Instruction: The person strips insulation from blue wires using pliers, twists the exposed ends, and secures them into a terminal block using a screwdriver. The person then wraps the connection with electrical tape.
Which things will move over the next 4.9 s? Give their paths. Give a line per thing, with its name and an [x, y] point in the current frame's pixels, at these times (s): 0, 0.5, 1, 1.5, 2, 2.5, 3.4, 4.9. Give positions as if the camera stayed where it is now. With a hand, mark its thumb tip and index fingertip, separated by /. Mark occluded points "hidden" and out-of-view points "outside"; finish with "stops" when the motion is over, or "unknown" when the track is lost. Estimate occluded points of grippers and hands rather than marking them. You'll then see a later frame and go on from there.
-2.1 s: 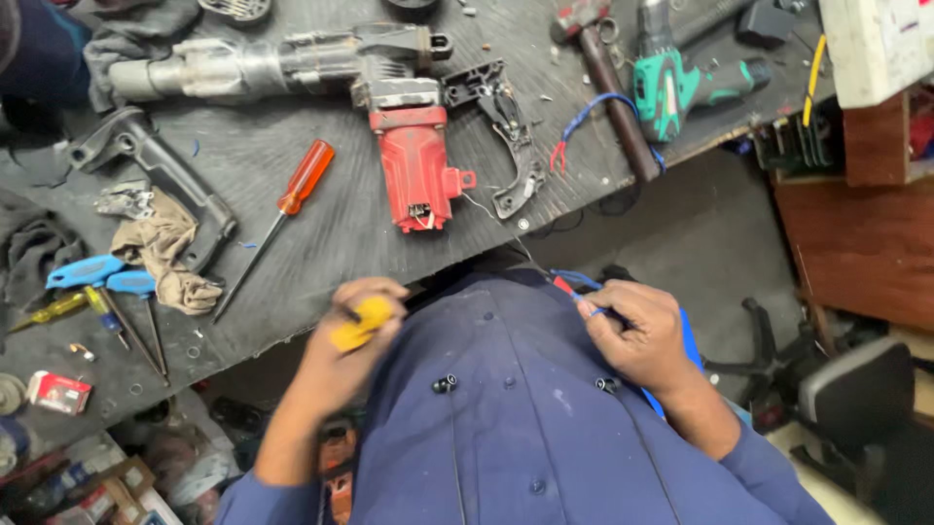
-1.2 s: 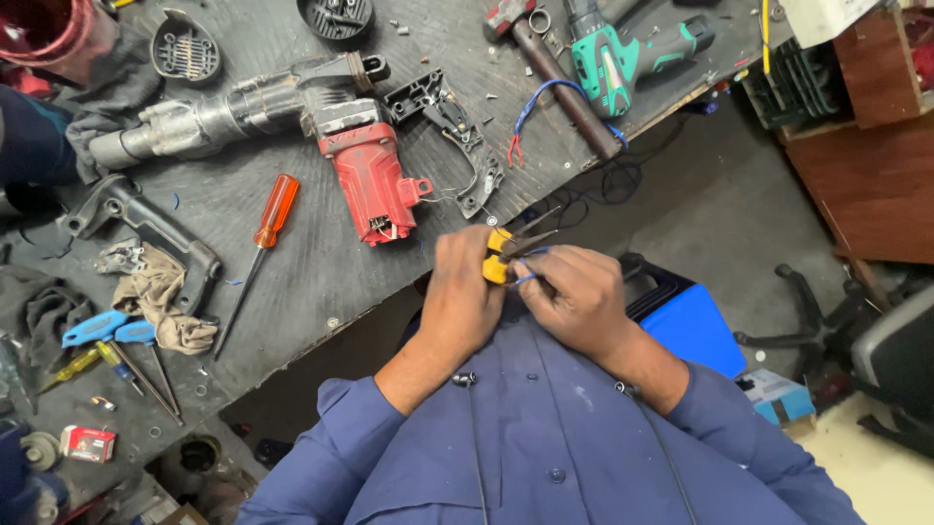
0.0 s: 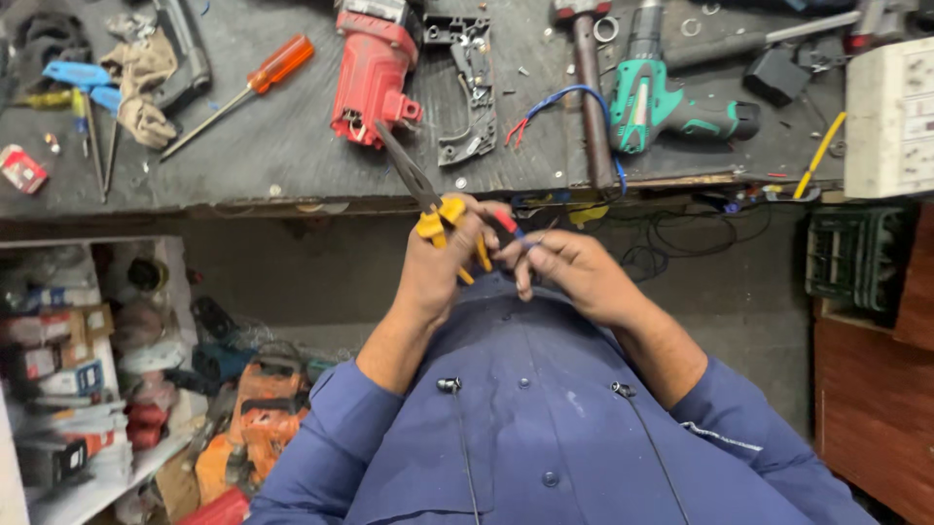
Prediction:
yellow-handled long-nose pliers: [433, 213] [428, 255] [422, 287] [415, 280] [406, 275] [400, 283] [325, 252] [421, 283]
blue two-wire cord with black sleeve: [520, 241] [552, 246] [511, 247] [511, 217] [409, 262] [407, 284] [420, 300] [428, 272]
left hand: [474, 224]/[479, 217] [447, 279]/[457, 253] [448, 309]/[453, 300] [438, 293]/[444, 287] [415, 295]/[420, 261] [404, 294]/[387, 278] [343, 258]/[380, 233] [420, 306]/[424, 288]
right hand: [533, 255]/[509, 260] [575, 228]/[562, 220] [625, 187]/[585, 159] [495, 268]/[483, 256] [434, 291]/[439, 279] [426, 309]/[436, 298] [435, 316]/[433, 312] [397, 305]/[443, 302]

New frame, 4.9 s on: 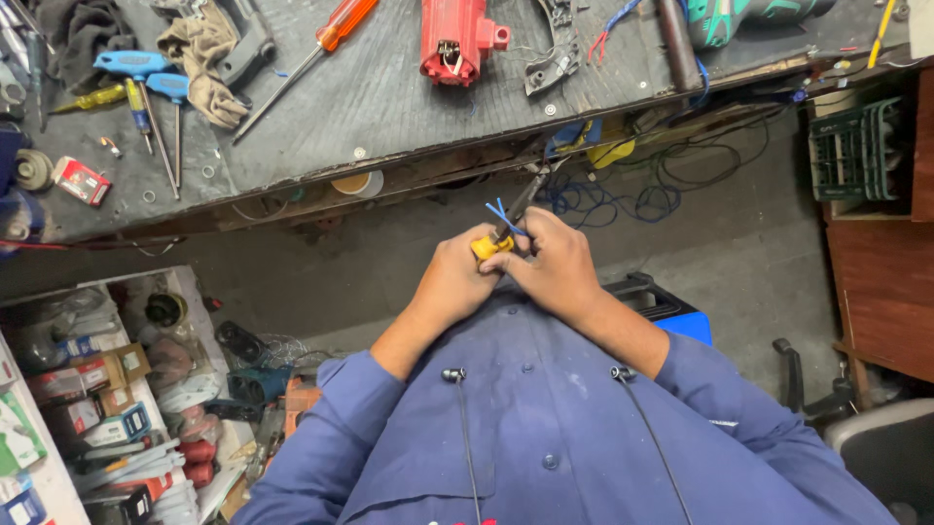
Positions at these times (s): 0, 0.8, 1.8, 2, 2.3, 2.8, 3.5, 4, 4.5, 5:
yellow-handled long-nose pliers: [498, 239] [469, 207] [469, 248] [458, 245] [470, 225] [497, 250] [507, 244] [516, 194] [485, 128] [319, 66]
blue two-wire cord with black sleeve: [509, 223] [555, 223] [527, 257] [525, 250] [528, 243] [513, 254] [523, 248] [532, 184] [582, 124] [608, 101]
left hand: [501, 262]/[501, 244] [492, 218]/[497, 200] [518, 266]/[510, 257] [505, 237]/[488, 238] [487, 234]/[464, 178] [490, 251]/[491, 214] [503, 247]/[505, 221] [513, 216]/[516, 186] [516, 118]/[502, 123] [449, 105]/[425, 81]
right hand: [483, 263]/[532, 250] [519, 248]/[558, 251] [534, 264]/[534, 267] [531, 263]/[528, 268] [545, 258]/[536, 262] [528, 266]/[527, 275] [530, 257]/[517, 245] [507, 224]/[537, 204] [539, 144]/[587, 142] [613, 108]/[601, 126]

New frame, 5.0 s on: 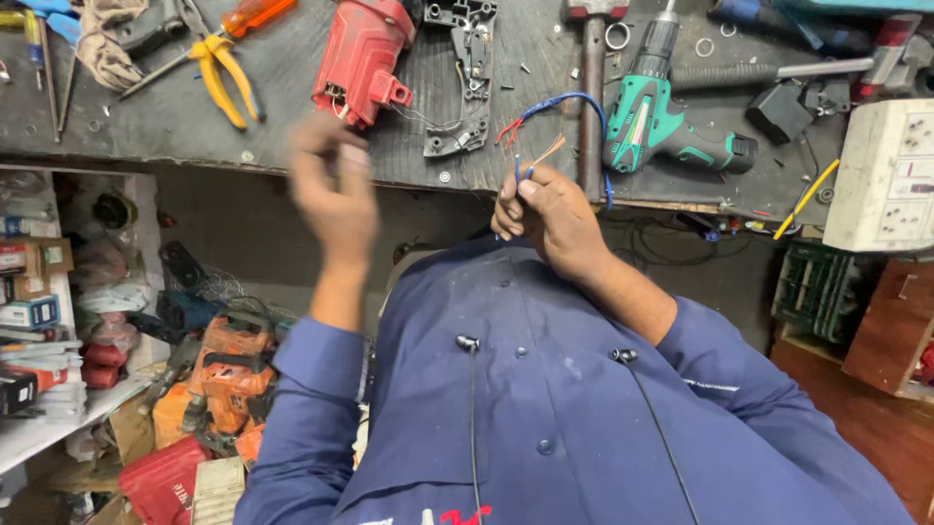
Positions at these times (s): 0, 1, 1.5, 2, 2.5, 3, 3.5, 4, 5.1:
blue two-wire cord with black sleeve: [522, 175] [434, 237] [469, 276] [483, 337] [440, 403] [455, 434] [613, 336] [433, 145] [483, 260]
left hand: [353, 131]/[331, 102] [415, 233]/[407, 225] [424, 275]/[441, 219] [430, 262]/[446, 204] [437, 262]/[457, 210] [504, 276]/[528, 247] [558, 274]/[563, 255] [559, 125]/[566, 136] [533, 183]/[527, 167]
right hand: [524, 184]/[511, 197] [444, 252]/[440, 237] [513, 267]/[515, 258] [586, 354]/[569, 340] outside/[569, 524] outside [752, 458]/[732, 415] [558, 204]/[594, 142] [537, 203]/[572, 206]

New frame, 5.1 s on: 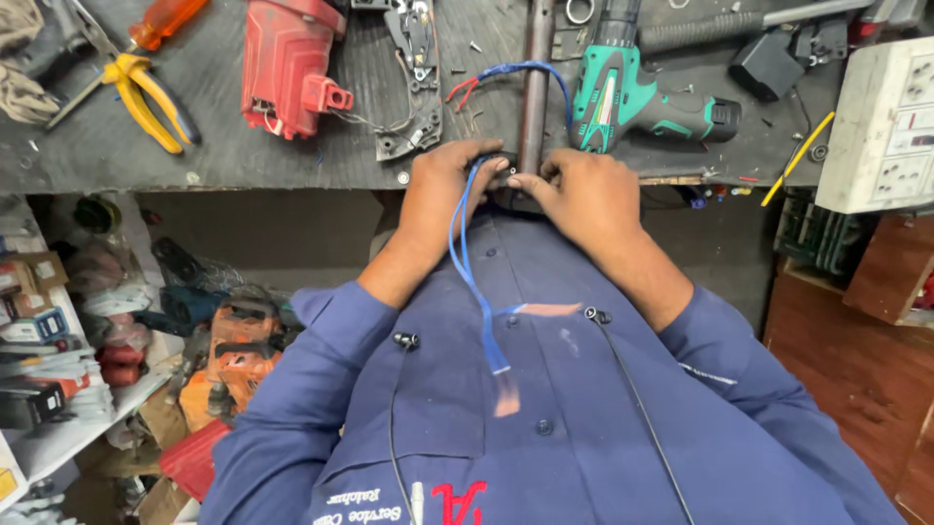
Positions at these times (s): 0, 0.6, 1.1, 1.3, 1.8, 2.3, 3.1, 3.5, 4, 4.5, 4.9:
blue two-wire cord with black sleeve: [463, 248] [447, 159] [413, 155] [433, 151] [423, 139] [427, 144] [427, 164] [433, 151] stops
left hand: [505, 163]/[497, 146] [390, 175]/[399, 161] [407, 179]/[406, 171] [423, 161]/[431, 162] [414, 214]/[413, 199] [413, 206]/[414, 188] [425, 189]/[418, 179] [423, 171]/[419, 159] [424, 168]/[427, 171] [423, 169]/[418, 158] [427, 174]/[425, 168]
right hand: [512, 182]/[551, 180] [517, 162]/[556, 159] [460, 152]/[436, 141] [448, 171]/[429, 154] [443, 213]/[447, 207] [433, 227]/[435, 207] [452, 188]/[454, 177] [460, 181]/[459, 143] [475, 162]/[462, 144] [464, 180]/[473, 141] [474, 162]/[442, 144]

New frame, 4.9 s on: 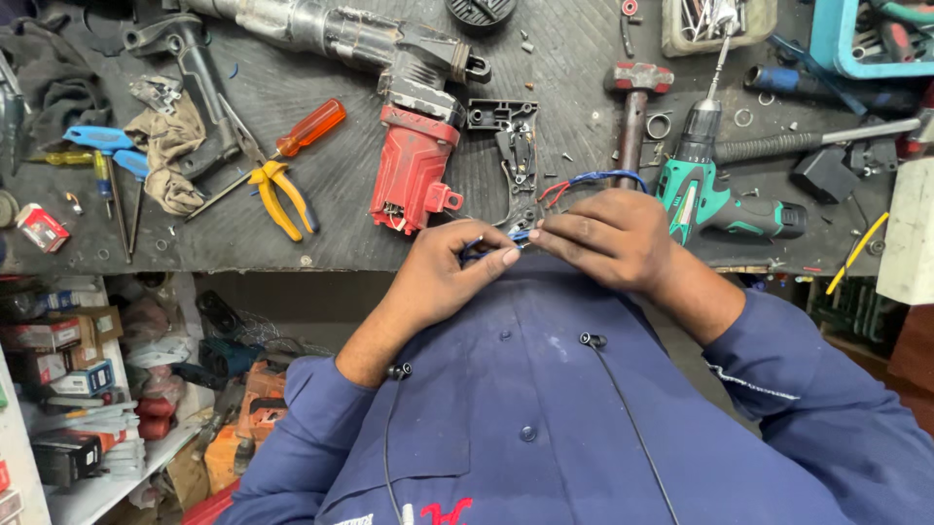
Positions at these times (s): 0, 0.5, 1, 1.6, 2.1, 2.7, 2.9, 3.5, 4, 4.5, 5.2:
orange-handled screwdriver: [279, 155] [279, 155] [279, 155] [279, 155] [279, 155] [279, 155] [279, 155] [279, 155] [280, 158] [180, 93] [514, 129]
left hand: [511, 257]/[506, 249] [537, 263]/[525, 252] [519, 254]/[509, 245] [523, 266]/[512, 260] [510, 255]/[501, 247] [524, 261]/[520, 268] [524, 268]/[520, 266] [507, 259]/[500, 248] [300, 158]/[278, 136] [238, 102]/[188, 96] [528, 162]/[497, 93]
right hand: [559, 249]/[535, 235] [566, 243]/[584, 244] [555, 245]/[547, 227] [552, 265]/[558, 259] [569, 238]/[572, 228] [551, 257]/[553, 249] [548, 248]/[569, 242] [593, 187]/[598, 217] [632, 160]/[661, 172] [637, 160]/[647, 150] [515, 231]/[517, 195]

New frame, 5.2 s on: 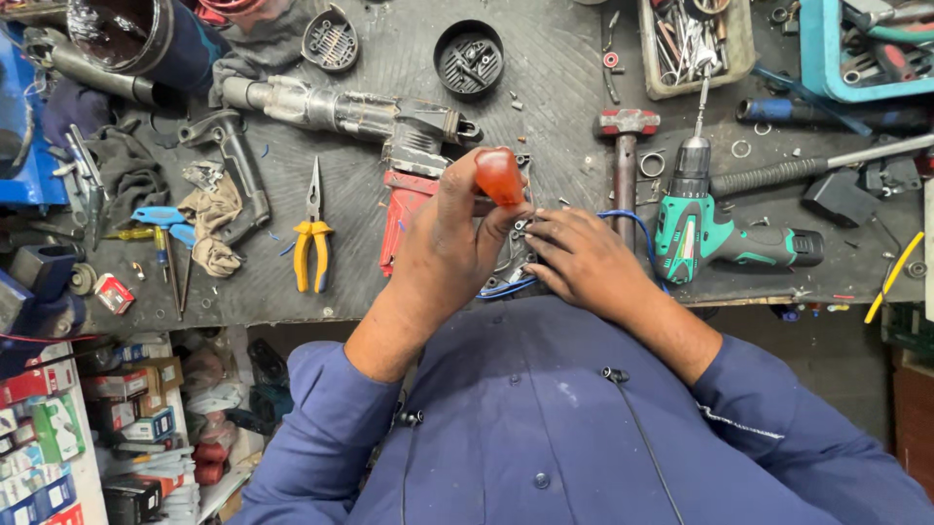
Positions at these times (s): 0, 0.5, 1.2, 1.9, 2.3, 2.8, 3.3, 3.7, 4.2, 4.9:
orange-handled screwdriver: [501, 184] [516, 186] [570, 208] [552, 211] [568, 197] [585, 203] [694, 143] [569, 146] stops
small metal terminal screw: hidden hidden hidden hidden hidden hidden hidden [527, 271] [512, 270] [501, 284]
left hand: [523, 210]/[487, 152] [532, 210]/[502, 153] [533, 224]/[552, 191] [539, 221]/[518, 188] [539, 217]/[515, 199] [520, 215]/[515, 187] [528, 218]/[518, 215] [520, 286]/[518, 277] [513, 281]/[516, 269] [490, 286]/[508, 285]
right hand: [528, 272]/[528, 238] [526, 273]/[526, 241] [619, 217]/[581, 199] [528, 221]/[538, 201] [539, 210]/[549, 199] [559, 207]/[550, 180] [644, 168]/[661, 117] [575, 210]/[566, 181] [527, 287]/[516, 270] [503, 298]/[500, 279]

